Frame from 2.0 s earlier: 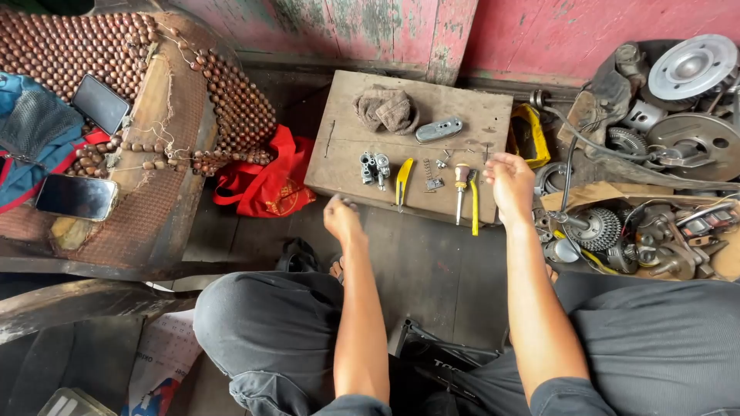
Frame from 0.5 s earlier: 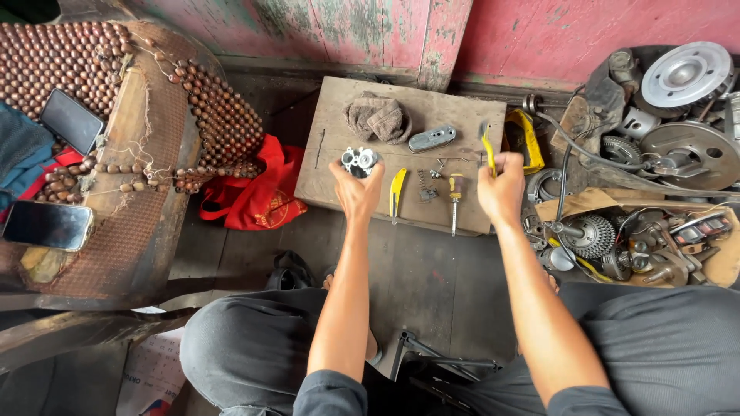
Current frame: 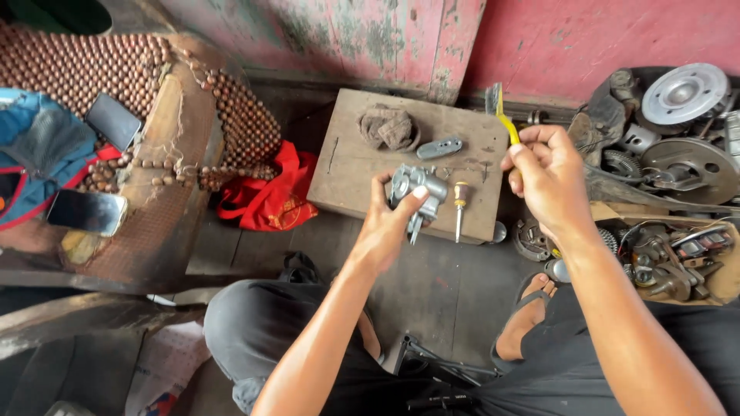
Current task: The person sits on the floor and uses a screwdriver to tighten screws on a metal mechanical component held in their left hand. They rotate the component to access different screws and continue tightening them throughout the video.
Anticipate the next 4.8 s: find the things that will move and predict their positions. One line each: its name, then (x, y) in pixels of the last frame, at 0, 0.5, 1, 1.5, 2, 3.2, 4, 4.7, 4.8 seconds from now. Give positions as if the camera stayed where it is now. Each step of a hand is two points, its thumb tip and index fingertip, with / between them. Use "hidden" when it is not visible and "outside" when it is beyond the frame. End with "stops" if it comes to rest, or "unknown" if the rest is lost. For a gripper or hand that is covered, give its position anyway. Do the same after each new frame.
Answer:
silver metal carburetor body: (419, 193) (428, 214) (424, 213) (408, 214) (407, 215) (404, 219) (418, 220) (437, 239) (441, 239)
yellow-handled wire brush: (506, 122) (512, 161) (497, 177) (475, 215) (470, 186) hidden (452, 197) stops
brown and yellow screwdriver: (460, 202) (460, 202) (460, 202) (460, 202) (460, 202) (488, 204) (517, 138) (567, 213) (571, 212)
left hand: (425, 189)/(404, 174) (410, 200)/(421, 188) (406, 191)/(419, 186) (392, 194)/(398, 190) (390, 197)/(394, 194) (387, 198)/(394, 204) (393, 191)/(396, 198) (414, 216)/(420, 207) (418, 216)/(423, 209)
right hand: (514, 149)/(519, 137) (526, 184)/(524, 169) (504, 191)/(505, 182) (475, 207)/(480, 206) (448, 203)/(463, 203) (481, 215)/(495, 215) (510, 141)/(510, 139) (588, 215)/(560, 193) (595, 211)/(566, 194)

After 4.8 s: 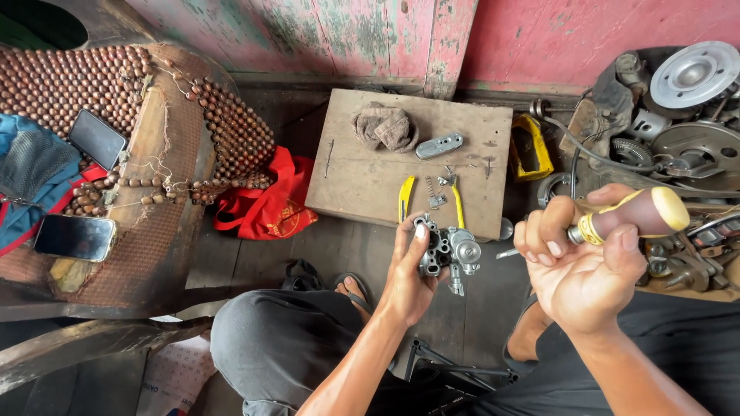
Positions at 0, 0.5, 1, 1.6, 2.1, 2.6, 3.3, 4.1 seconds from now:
brown and yellow screwdriver: (595, 226) (576, 237) (565, 246) (557, 248) (560, 250) (556, 252) (568, 256) (541, 259)
left hand: (423, 227)/(428, 217) (409, 219)/(431, 227) (415, 227)/(433, 226) (417, 226)/(433, 227) (414, 228)/(434, 231) (414, 229)/(431, 231) (429, 234)/(440, 236) (429, 233)/(442, 241)
right hand: (627, 231)/(590, 208) (562, 241)/(552, 233) (551, 245)/(545, 239) (540, 242)/(536, 240) (537, 243)/(534, 243) (531, 245)/(528, 246) (538, 243)/(540, 255) (506, 261)/(493, 261)

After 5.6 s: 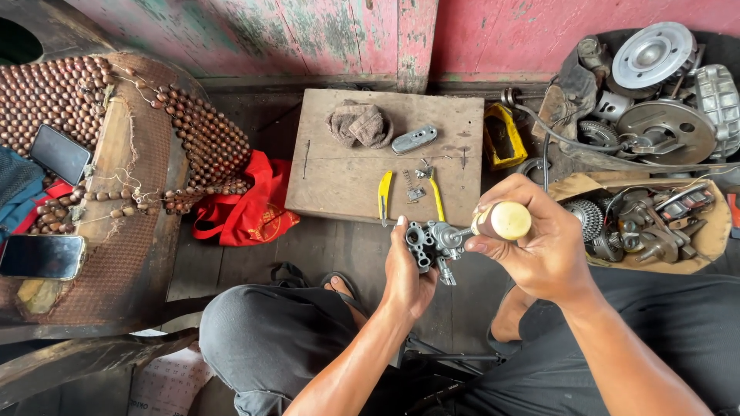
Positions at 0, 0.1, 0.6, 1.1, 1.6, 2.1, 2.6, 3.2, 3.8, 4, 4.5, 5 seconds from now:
brown and yellow screwdriver: (490, 223) (492, 222) (487, 228) (484, 213) (479, 215) (479, 226) (478, 225) (485, 219) (481, 223) (477, 219) (479, 210) (474, 229)
right hand: (467, 238)/(484, 216) (469, 234)/(485, 215) (465, 242)/(466, 216) (453, 236)/(462, 216) (448, 232)/(462, 218) (447, 230)/(463, 233) (449, 229)/(459, 232) (461, 232)/(476, 208) (460, 235)/(464, 215) (457, 238)/(467, 215) (453, 227)/(458, 202) (445, 240)/(453, 235)

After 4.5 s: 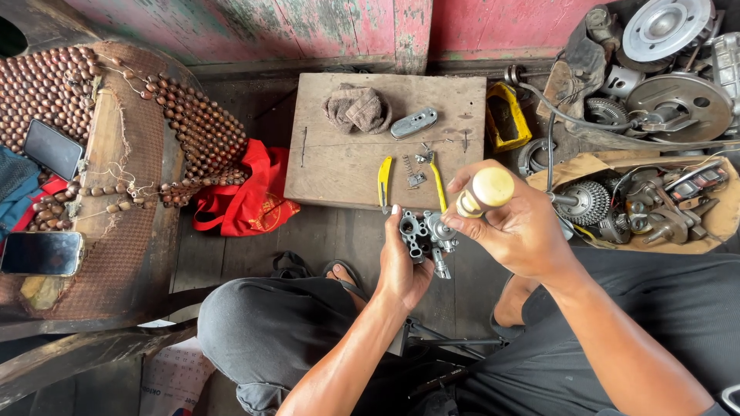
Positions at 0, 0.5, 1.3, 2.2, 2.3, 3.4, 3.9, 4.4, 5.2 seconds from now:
brown and yellow screwdriver: (475, 198) (470, 218) (464, 217) (464, 213) (465, 214) (487, 208) (477, 209) (476, 210) (460, 217)
right hand: (448, 216)/(453, 190) (440, 230)/(449, 224) (448, 221)/(455, 230) (448, 229)/(450, 221) (449, 228)/(451, 219) (458, 219)/(464, 215) (456, 221)/(462, 217) (452, 220)/(459, 221) (449, 230)/(454, 218)

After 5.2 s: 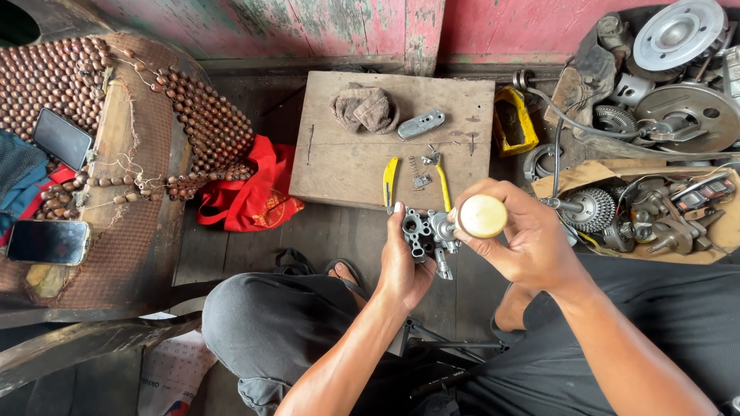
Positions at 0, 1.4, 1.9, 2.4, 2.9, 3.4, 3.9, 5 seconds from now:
brown and yellow screwdriver: (469, 220) (467, 178) (445, 219) (449, 217) (452, 215) (452, 219) (451, 221) (445, 223)
right hand: (458, 232)/(463, 220) (466, 215)/(467, 208) (451, 229)/(448, 225) (449, 232)/(450, 224) (451, 232)/(454, 223) (452, 233)/(454, 231) (451, 235)/(452, 231) (447, 233)/(445, 224)

